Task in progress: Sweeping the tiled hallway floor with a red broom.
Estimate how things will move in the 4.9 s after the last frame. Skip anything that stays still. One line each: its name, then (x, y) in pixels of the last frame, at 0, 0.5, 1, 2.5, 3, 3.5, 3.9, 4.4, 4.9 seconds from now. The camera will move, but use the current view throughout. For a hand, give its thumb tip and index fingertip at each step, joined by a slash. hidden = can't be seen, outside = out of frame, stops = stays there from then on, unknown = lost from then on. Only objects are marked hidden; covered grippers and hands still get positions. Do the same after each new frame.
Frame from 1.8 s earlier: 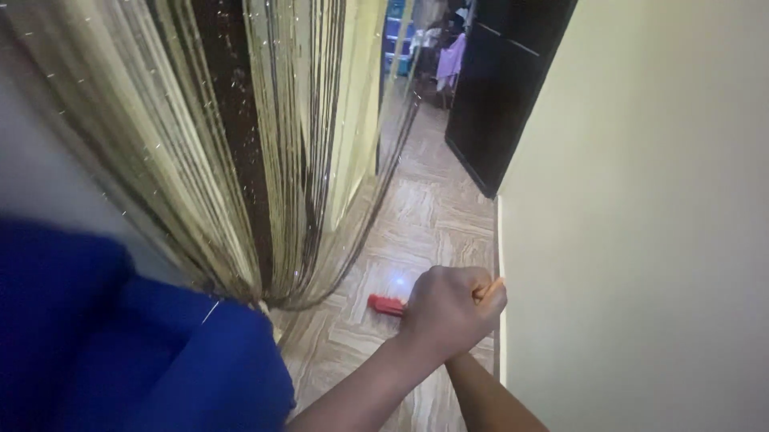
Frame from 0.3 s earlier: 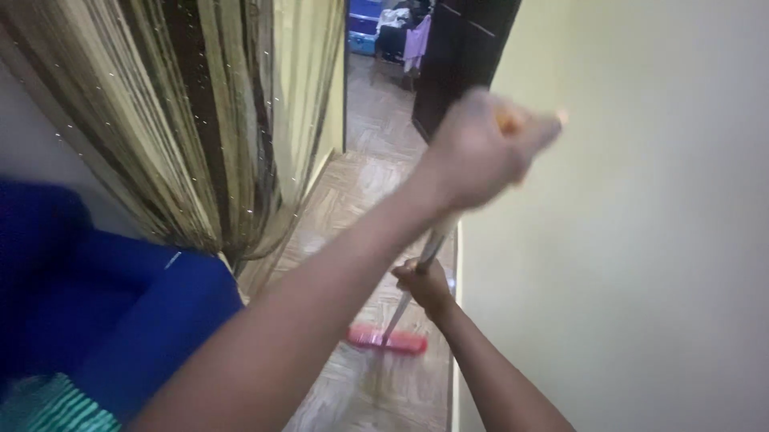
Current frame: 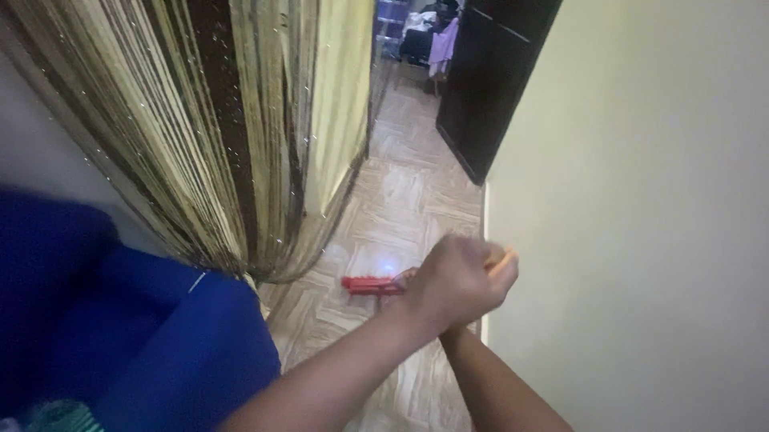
red broom with metal handle: (390, 286) (355, 287) (381, 320) (461, 319) (484, 357) (507, 362) (475, 328) (476, 348) (481, 381)
left hand: (514, 257)/(485, 282) (436, 151)/(418, 187) (436, 77)/(429, 119) (570, 171)/(553, 190) (595, 108)/(586, 125) (731, 117)/(659, 158) (591, 280)/(548, 290) (621, 188)/(595, 216) (660, 104)/(622, 139)
right hand: (407, 284)/(402, 279) (349, 261)/(347, 252) (353, 294)/(372, 301) (465, 273)/(471, 270) (464, 299)/(468, 309) (478, 297)/(486, 311) (461, 292)/(459, 286) (461, 288)/(470, 314) (457, 294)/(468, 332)

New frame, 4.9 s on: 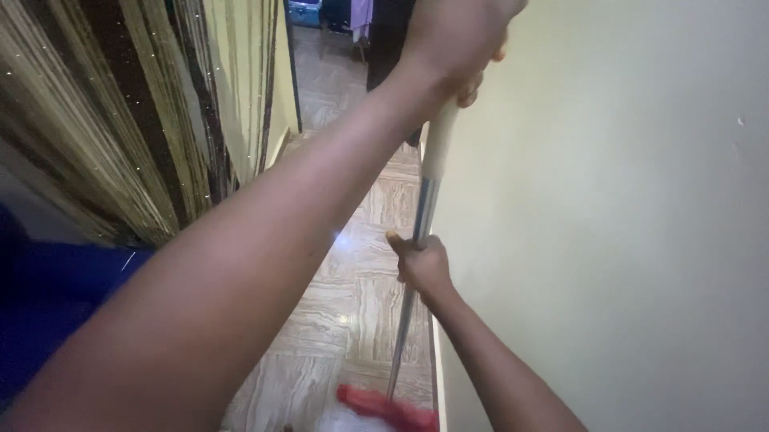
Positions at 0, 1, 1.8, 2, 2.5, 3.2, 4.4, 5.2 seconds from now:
red broom with metal handle: (408, 300) (367, 266) (388, 318) (365, 255) (285, 170) (343, 273) (463, 207) (447, 70)
left hand: (514, 5)/(488, 44) (442, 105)/(423, 134) (492, 25)/(475, 76) (456, 82)/(430, 116) (345, 144)/(337, 160) (405, 43)/(390, 85) (472, 192)/(442, 158) (448, 93)/(443, 92)
right hand: (387, 233)/(402, 266) (363, 236)/(369, 246) (373, 266)/(377, 274) (366, 217)/(372, 226) (344, 168)/(347, 171) (334, 246)/(345, 251) (474, 65)/(477, 72) outside

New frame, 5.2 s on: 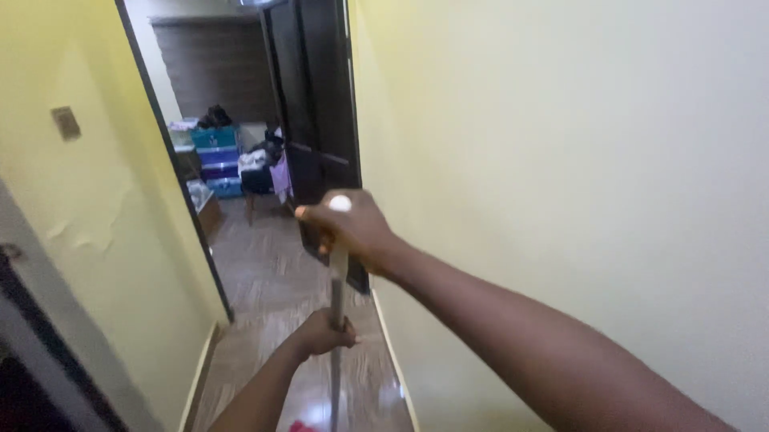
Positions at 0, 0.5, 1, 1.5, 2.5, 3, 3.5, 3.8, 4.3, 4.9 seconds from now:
red broom with metal handle: (336, 360) (315, 271) (309, 231) (318, 229) (323, 264) (324, 244) (311, 226) (311, 231) (300, 260) (308, 274)
left hand: (355, 343)/(349, 340) (330, 265)/(319, 266) (328, 242)/(323, 238) (334, 246)/(332, 245) (344, 285)/(337, 288) (343, 267)/(339, 268) (326, 243)/(321, 246) (322, 251)/(320, 256) (316, 281)/(312, 288) (326, 290)/(321, 295)
right hand: (300, 212)/(316, 224) (289, 190)/(306, 196) (299, 195)/(310, 196) (305, 192)/(315, 192) (283, 205)/(294, 203) (292, 175)/(299, 174) (304, 175)/(313, 177) (300, 181)/(311, 179) (275, 203)/(282, 203) (276, 204)/(284, 206)

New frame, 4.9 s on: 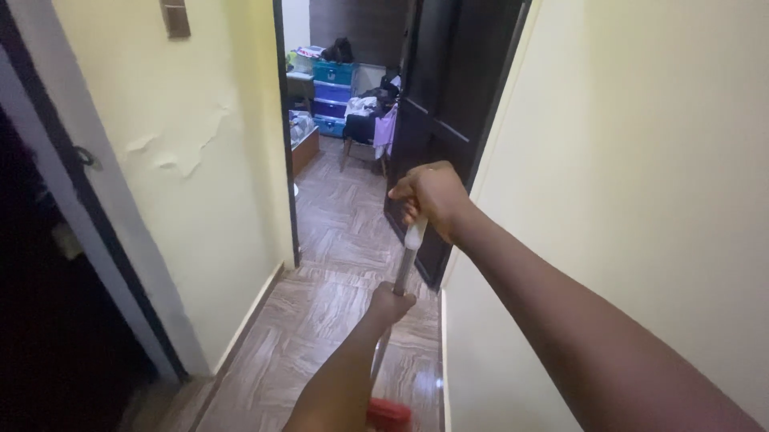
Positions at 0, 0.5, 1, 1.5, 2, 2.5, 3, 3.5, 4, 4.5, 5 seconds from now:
red broom with metal handle: (400, 286) (395, 234) (387, 250) (388, 302) (404, 249) (399, 240) (401, 288) (423, 328) (415, 247) (409, 261) (402, 337)
left hand: (410, 298)/(402, 300) (403, 253)/(395, 258) (394, 272)/(387, 276) (403, 319)/(396, 322) (411, 268)/(401, 271) (408, 265)/(399, 266) (413, 310)/(405, 316) (432, 334)/(424, 331) (416, 264)/(406, 269) (410, 286)/(401, 290) (412, 348)/(404, 352)
right hand: (392, 193)/(403, 200) (394, 170)/(404, 178) (380, 182)/(392, 186) (372, 209)/(377, 217) (401, 177)/(417, 184) (393, 172)/(407, 175) (380, 207)/(390, 214) (417, 222)/(429, 232) (434, 174)/(443, 188) (419, 172)/(429, 185) (402, 215)/(406, 230)

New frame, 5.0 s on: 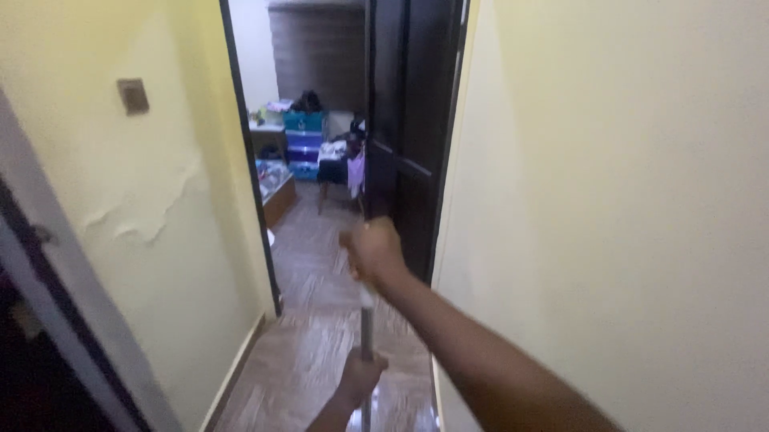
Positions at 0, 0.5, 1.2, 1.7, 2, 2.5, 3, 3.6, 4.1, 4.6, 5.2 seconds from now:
red broom with metal handle: (367, 346) (369, 313) (370, 280) (362, 364) (375, 410) (381, 357) (380, 297) (382, 368) outside (423, 350) (423, 269)
left hand: (385, 361)/(378, 366) (386, 320)/(377, 327) (380, 282)/(381, 292) (384, 316)/(375, 318) (399, 343)/(393, 346) (413, 288)/(404, 292) (401, 296)/(395, 302) (411, 323)/(404, 324) (468, 364)/(458, 361) (457, 290)/(447, 289) (439, 283)/(435, 284)
right hand: (345, 238)/(349, 250) (343, 245)/(361, 255) (357, 229)/(367, 239) (342, 244)/(353, 254) (347, 251)/(358, 260) (380, 199)/(382, 196) (364, 249)/(374, 257) (374, 260)/(390, 258) (430, 261)/(441, 270) (432, 213)/(446, 219) (412, 222)/(419, 231)

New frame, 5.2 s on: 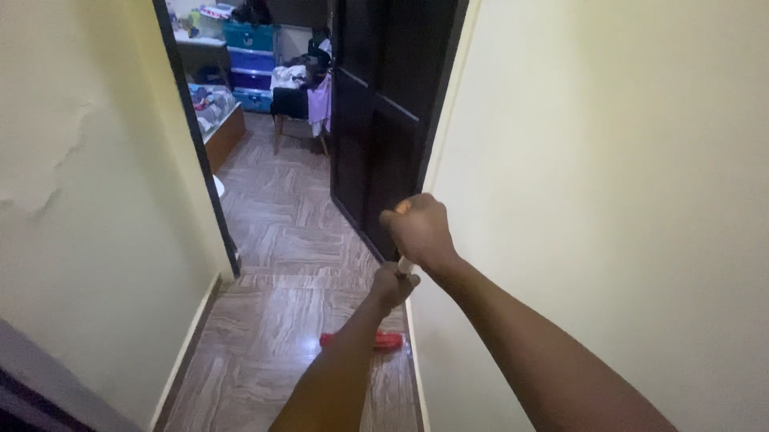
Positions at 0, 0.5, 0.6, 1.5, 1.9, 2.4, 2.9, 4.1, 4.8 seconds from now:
red broom with metal handle: (400, 274) (374, 387) (371, 426) outside outside outside (173, 361) outside outside
left hand: (417, 280)/(413, 279) (412, 319)/(409, 317) (408, 343)/(400, 338) outside outside (270, 348)/(259, 341) (208, 317)/(217, 298) outside outside
right hand: (387, 221)/(398, 236) (371, 253)/(386, 261) (361, 290)/(379, 300) outside outside (61, 331)/(93, 354) (91, 294)/(114, 302) unknown

